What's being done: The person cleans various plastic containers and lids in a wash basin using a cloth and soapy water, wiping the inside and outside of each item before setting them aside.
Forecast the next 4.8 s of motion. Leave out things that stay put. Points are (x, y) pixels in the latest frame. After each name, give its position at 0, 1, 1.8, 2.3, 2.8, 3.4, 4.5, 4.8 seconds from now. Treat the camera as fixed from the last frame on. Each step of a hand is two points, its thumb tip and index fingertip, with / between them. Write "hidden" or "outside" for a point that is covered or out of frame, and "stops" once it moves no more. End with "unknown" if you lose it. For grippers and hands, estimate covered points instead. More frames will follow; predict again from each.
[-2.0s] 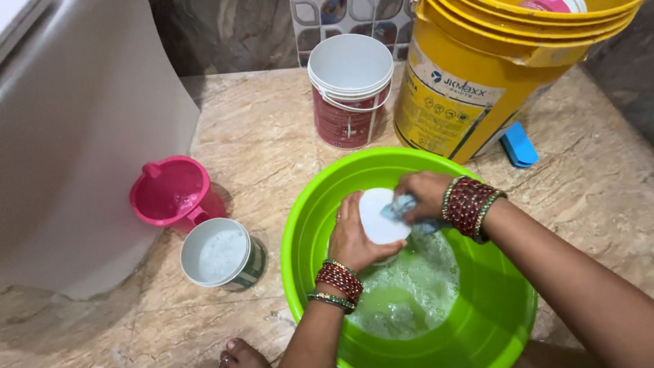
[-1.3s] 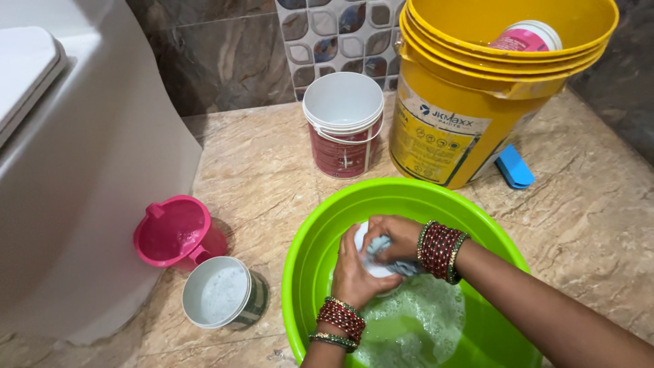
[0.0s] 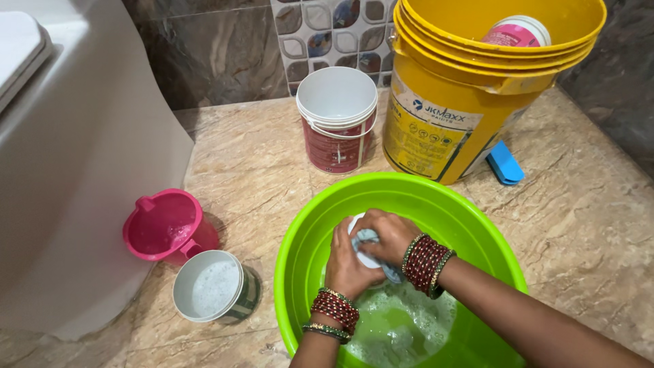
red, purple and white plastic paint container: (368, 250) (367, 248) (366, 253) (371, 255) (376, 254) (378, 247) (380, 258) (380, 250)
light blue cloth: (371, 247) (385, 250) (377, 245) (385, 256) (422, 249) (401, 234) (392, 248) (407, 226)
left hand: (390, 269)/(348, 215) (391, 268)/(350, 215) (397, 271)/(352, 217) (386, 271)/(353, 218) (397, 270)/(353, 215) (399, 271)/(361, 208) (396, 270)/(370, 214) (398, 267)/(363, 210)
right hand: (362, 248)/(355, 233) (377, 256)/(368, 244) (365, 235)/(362, 219) (377, 257)/(361, 245) (418, 254)/(400, 249) (384, 228)/(382, 219) (372, 246)/(374, 235) (383, 193)/(381, 177)

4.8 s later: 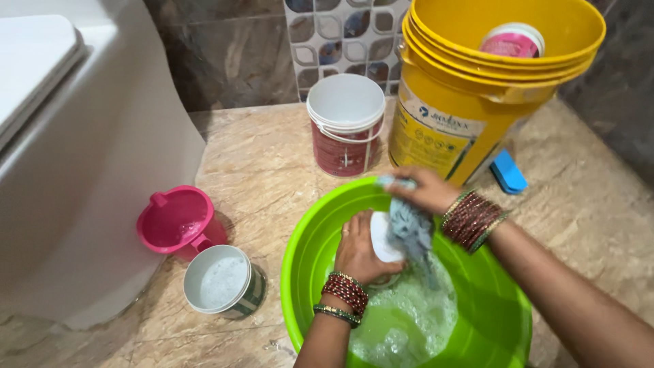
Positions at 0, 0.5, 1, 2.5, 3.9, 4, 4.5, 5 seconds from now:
red, purple and white plastic paint container: (384, 246) (388, 244) (384, 245) (393, 257) (384, 258) (383, 259) (387, 251) (383, 264)
light blue cloth: (411, 225) (432, 175) (416, 196) (457, 187) (376, 228) (377, 228) (392, 221) (384, 232)
left hand: (400, 265)/(368, 208) (404, 265)/(367, 208) (400, 262)/(368, 206) (388, 182)/(385, 176) (399, 273)/(382, 218) (398, 274)/(383, 216) (407, 277)/(379, 209) (401, 273)/(378, 211)
right hand: (389, 192)/(387, 177) (405, 141)/(428, 117) (421, 166)/(445, 144) (471, 131)/(448, 128) (377, 248)/(380, 229) (377, 248)/(380, 228) (393, 227)/(393, 213) (379, 250)/(379, 231)

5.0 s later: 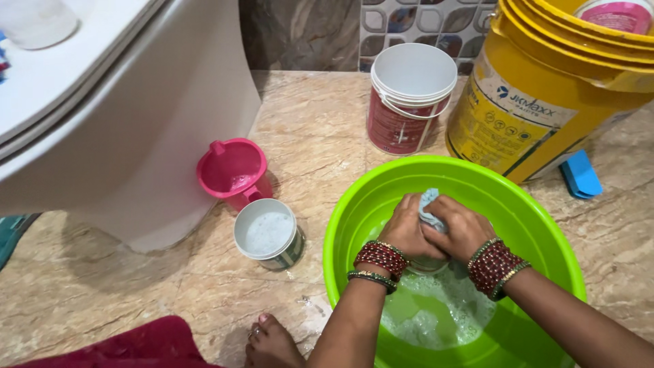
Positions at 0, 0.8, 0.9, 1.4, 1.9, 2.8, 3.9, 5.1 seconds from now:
red, purple and white plastic paint container: (427, 241) (430, 237) (430, 237) (433, 232) (438, 234) (440, 228) (430, 237) (449, 233)
light blue cloth: (431, 211) (430, 207) (430, 211) (431, 204) (481, 243) (463, 226) (431, 210) (476, 202)
left hand: (443, 255)/(428, 189) (445, 256)/(422, 187) (445, 258)/(419, 185) (448, 260)/(423, 193) (444, 262)/(423, 196) (448, 256)/(417, 191) (437, 255)/(410, 196) (422, 222)/(418, 224)
right hand: (424, 228)/(426, 209) (421, 223)/(426, 204) (426, 230)/(427, 209) (427, 217)/(425, 198) (474, 245)/(459, 238) (447, 217)/(446, 205) (430, 222)/(429, 195) (469, 203)/(476, 198)

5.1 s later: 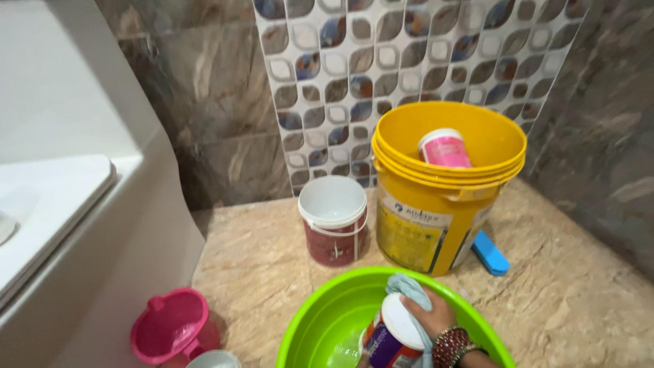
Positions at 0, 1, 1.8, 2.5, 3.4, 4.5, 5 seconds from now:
red, purple and white plastic paint container: (395, 335) hidden (362, 317) (383, 342) (376, 335) (382, 333) (395, 309)
light blue cloth: (412, 296) (357, 287) (365, 284) (374, 279) (370, 264) (374, 260) (407, 220)
right hand: (405, 301)/(412, 292) (341, 288)/(348, 270) (374, 270)/(361, 272) (353, 274)/(349, 281) (353, 262)/(349, 272) (361, 251)/(354, 259) (413, 211)/(388, 223)

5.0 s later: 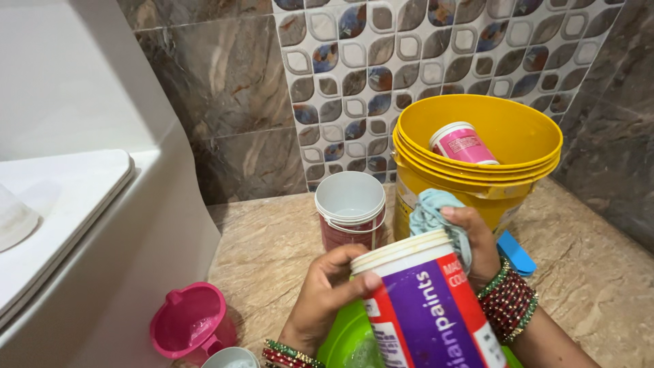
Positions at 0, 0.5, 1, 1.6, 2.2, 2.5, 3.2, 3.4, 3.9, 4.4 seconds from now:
red, purple and white plastic paint container: (427, 312) (382, 319) (397, 325) (401, 336) (393, 331) (406, 323) (400, 330) (384, 317) (401, 335) (395, 329)
light blue cloth: (439, 220) (427, 251) (416, 258) (415, 257) (408, 259) (428, 246) (410, 262) (419, 247) (410, 270) (430, 270)
left hand: (375, 276)/(374, 273) (379, 274)/(361, 284) (382, 268)/(364, 280) (394, 267)/(377, 279) (370, 248)/(371, 273) (347, 242)/(353, 268) (350, 236)/(364, 268) (316, 236)/(324, 273) (365, 242)/(377, 267) (339, 244)/(344, 265)
right hand: (446, 210)/(418, 222) (415, 244)/(407, 231) (400, 249)/(386, 241) (397, 253)/(382, 248) (393, 255)/(380, 248) (414, 238)/(396, 234) (394, 256)/(382, 253) (410, 243)/(396, 240) (387, 275)/(370, 266) (418, 261)/(400, 255)

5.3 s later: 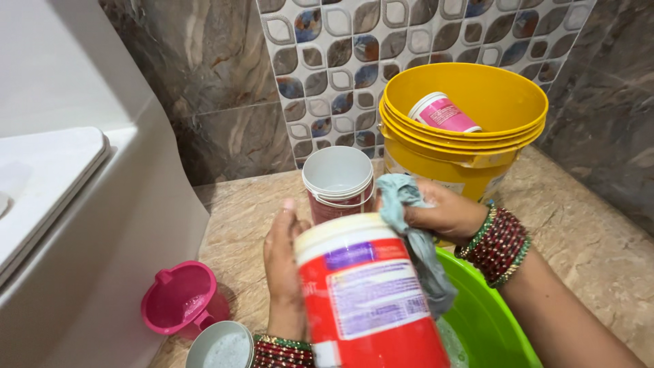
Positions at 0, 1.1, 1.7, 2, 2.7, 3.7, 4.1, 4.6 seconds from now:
red, purple and white plastic paint container: (368, 298) (382, 300) (379, 291) (387, 295) (381, 289) (395, 290) (385, 277) (396, 291)
light blue cloth: (412, 225) (413, 230) (415, 221) (399, 225) (403, 209) (383, 226) (408, 192) (390, 216)
left hand: (297, 206)/(309, 231) (331, 206)/(331, 247) (309, 208)/(313, 248) (338, 204)/(343, 235) (299, 208)/(309, 247) (344, 206)/(358, 231) (292, 203)/(304, 243) (339, 203)/(351, 236)
right hand: (396, 216)/(380, 210) (405, 225)/(396, 219) (403, 221)/(387, 216) (385, 223)/(375, 219) (393, 205)/(383, 207) (369, 234)/(351, 219) (401, 194)/(385, 194) (373, 224)/(369, 223)

